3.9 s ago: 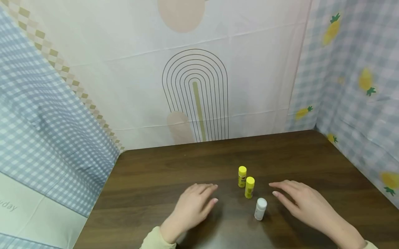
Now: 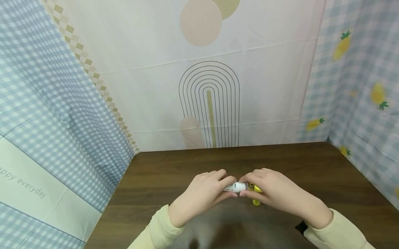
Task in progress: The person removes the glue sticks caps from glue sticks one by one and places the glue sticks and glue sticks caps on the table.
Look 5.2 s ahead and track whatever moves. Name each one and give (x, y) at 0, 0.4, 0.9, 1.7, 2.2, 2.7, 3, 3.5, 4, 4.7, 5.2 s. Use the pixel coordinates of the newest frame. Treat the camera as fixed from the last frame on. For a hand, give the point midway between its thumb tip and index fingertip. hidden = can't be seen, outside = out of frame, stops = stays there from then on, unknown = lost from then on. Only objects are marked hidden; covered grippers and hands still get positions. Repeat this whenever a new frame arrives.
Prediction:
white glue stick: (231, 187) (233, 189) (233, 190) (233, 193) (232, 193) (233, 195) (233, 196) (233, 196) (232, 197) (230, 197) (226, 198)
translucent glue stick cap: (243, 187) (245, 188) (248, 190) (248, 192) (248, 193) (248, 195) (249, 196) (249, 197) (248, 198) stops
left hand: (236, 189) (238, 190) (238, 192) (237, 194) (237, 196) (237, 197) (237, 197) (237, 198) (234, 199) (233, 200) (230, 200)
right hand: (243, 191) (245, 193) (245, 192) (245, 195) (246, 196) (246, 199) (246, 199) (246, 200) stops

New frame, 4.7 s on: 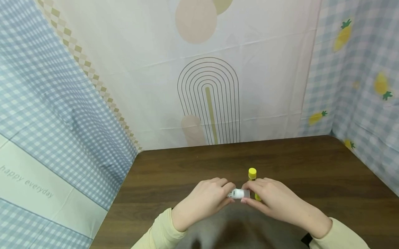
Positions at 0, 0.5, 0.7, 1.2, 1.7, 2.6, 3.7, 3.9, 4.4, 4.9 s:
white glue stick: (230, 194) (227, 195) (225, 195) (212, 198) (205, 196) (204, 196) (185, 186) (178, 186) (172, 200) (172, 203)
translucent glue stick cap: (246, 194) (247, 195) (251, 195) (284, 184) (307, 183) (312, 215) stops
left hand: (233, 196) (231, 196) (229, 197) (218, 200) (211, 199) (208, 200) (189, 190) (182, 191) (177, 202) (176, 205)
right hand: (244, 198) (246, 198) (250, 197) (282, 186) (306, 187) (312, 218) stops

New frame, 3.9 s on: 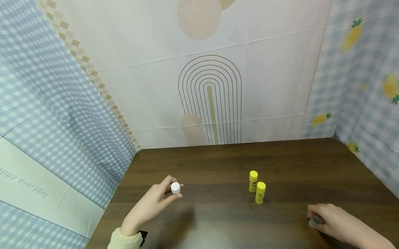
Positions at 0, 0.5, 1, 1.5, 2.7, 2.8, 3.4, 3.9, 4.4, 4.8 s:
white glue stick: (176, 191) (170, 205) (169, 208) (167, 208) (169, 209) (169, 210) (165, 209) stops
left hand: (181, 194) (176, 205) (174, 207) (172, 210) (172, 212) (172, 212) (165, 203) (177, 196) (200, 200) (207, 204)
right hand: (312, 225) (312, 225) (313, 225) (312, 225) (310, 222) (310, 222) (310, 219) (310, 208) (285, 194) (265, 186)

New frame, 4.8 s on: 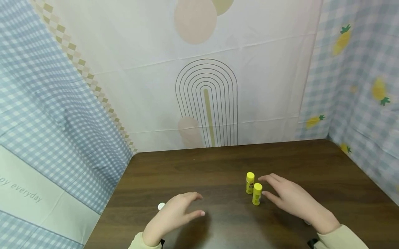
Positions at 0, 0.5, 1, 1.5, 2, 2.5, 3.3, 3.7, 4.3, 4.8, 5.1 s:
yellow glue stick: (257, 195) (256, 197) (256, 197) (261, 188) (251, 188) (241, 179) (227, 187) (228, 187) (228, 190) (227, 192) (226, 192)
yellow glue stick cap: (258, 187) (258, 188) (258, 187) (263, 180) (261, 183) (257, 177) (244, 185) (244, 187) (244, 191) stops
left hand: (205, 205) (205, 208) (203, 205) (201, 202) (201, 201) (200, 200) (226, 189) (228, 187) (228, 190) (227, 194) (226, 194)
right hand: (262, 187) (256, 190) (256, 189) (262, 182) (261, 185) (260, 179) (248, 186) (246, 188) (243, 193) (242, 198) (240, 195)

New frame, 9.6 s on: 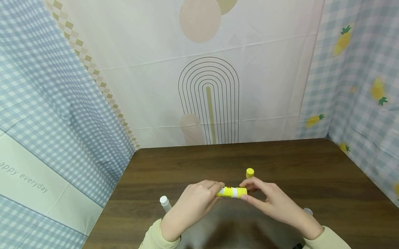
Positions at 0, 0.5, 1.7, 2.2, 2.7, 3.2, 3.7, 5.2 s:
yellow glue stick: (224, 192) (224, 191) (222, 191) (219, 192) (217, 193) (217, 193) (216, 191) (200, 196)
yellow glue stick cap: (242, 192) (243, 192) (252, 189) (282, 179) (286, 189) (288, 205) (288, 208) (290, 212)
left hand: (224, 192) (224, 192) (222, 192) (219, 193) (217, 193) (217, 194) (216, 193) (205, 197)
right hand: (244, 192) (244, 193) (253, 191) (281, 182) (284, 192) (286, 208) (284, 212) (287, 216)

